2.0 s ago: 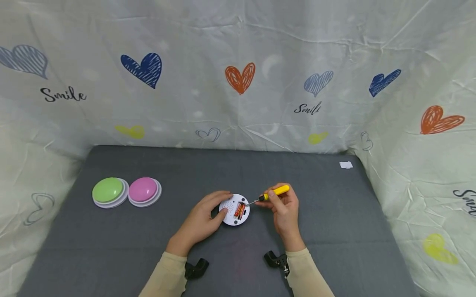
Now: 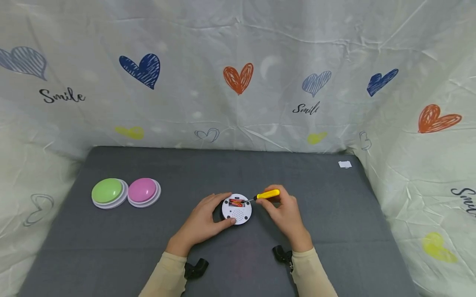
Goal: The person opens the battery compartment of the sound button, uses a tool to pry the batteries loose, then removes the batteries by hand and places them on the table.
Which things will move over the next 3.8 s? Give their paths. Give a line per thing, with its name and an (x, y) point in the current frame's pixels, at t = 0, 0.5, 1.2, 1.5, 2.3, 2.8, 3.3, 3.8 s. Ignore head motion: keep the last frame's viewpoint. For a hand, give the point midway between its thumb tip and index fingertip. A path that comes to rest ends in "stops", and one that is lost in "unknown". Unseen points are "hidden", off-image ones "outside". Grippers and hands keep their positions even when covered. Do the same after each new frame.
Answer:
yellow-handled screwdriver: (261, 196) (257, 197) (258, 196) (257, 197) (269, 192) (270, 191) (269, 191) (274, 190)
right hand: (246, 196) (241, 196) (242, 196) (242, 197) (254, 188) (256, 187) (256, 187) (262, 184)

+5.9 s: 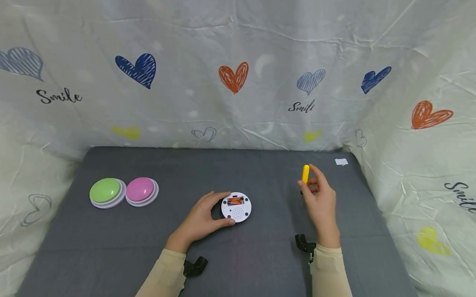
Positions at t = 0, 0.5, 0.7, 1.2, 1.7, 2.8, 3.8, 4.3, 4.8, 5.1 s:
yellow-handled screwdriver: (304, 179) (295, 190) (293, 192) (292, 195) (292, 196) (290, 195) (289, 202) stops
right hand: (287, 172) (277, 181) (276, 183) (274, 188) (272, 189) (272, 187) (231, 195) (216, 202) stops

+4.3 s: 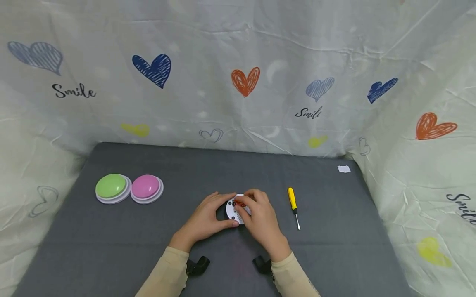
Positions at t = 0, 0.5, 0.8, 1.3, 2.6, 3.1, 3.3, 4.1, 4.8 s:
orange and black battery: (239, 205) hidden hidden hidden (289, 181) (323, 187) (333, 188) (348, 178) (347, 176)
right hand: (221, 202) (220, 200) (220, 200) (220, 200) (271, 180) (305, 185) (315, 186) (329, 178) (328, 175)

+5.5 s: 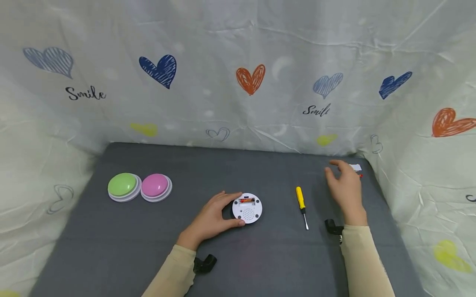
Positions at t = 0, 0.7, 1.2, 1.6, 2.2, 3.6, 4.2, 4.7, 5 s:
orange and black battery: (247, 200) (247, 200) (246, 200) (247, 199) (252, 199) (261, 210) (274, 202) (313, 191) (334, 194)
right hand: (312, 165) (239, 189) (234, 197) (234, 197) (240, 196) (243, 210) (255, 202) (292, 193) (314, 193)

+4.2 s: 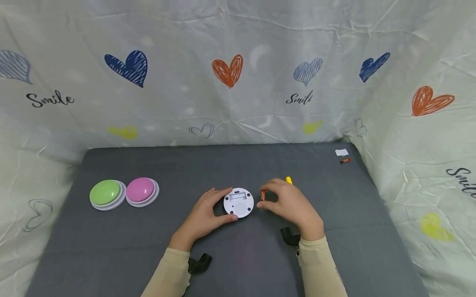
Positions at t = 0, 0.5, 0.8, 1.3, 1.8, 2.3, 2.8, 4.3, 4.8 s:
orange and black battery: (263, 196) (301, 182) (322, 182) (346, 179) (351, 170) (350, 166) (350, 167) stops
right hand: (245, 198) (282, 184) (303, 183) (325, 180) (327, 172) (327, 169) (326, 170) (229, 192) (225, 204)

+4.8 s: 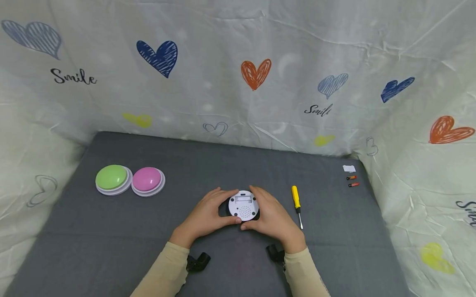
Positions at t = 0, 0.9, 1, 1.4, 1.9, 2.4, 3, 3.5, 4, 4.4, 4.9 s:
round sound button with white base: (243, 205) (257, 203) (262, 201) (288, 187) (317, 169) (322, 162) (322, 162) (324, 162) (321, 165) stops
left hand: (225, 203) (240, 199) (245, 196) (269, 182) (297, 164) (304, 158) (303, 156) (302, 156) (276, 162) (240, 175) (191, 183)
right hand: (231, 203) (244, 199) (248, 196) (273, 183) (301, 166) (309, 160) (306, 159) (307, 159) (302, 151) (269, 160) (220, 179)

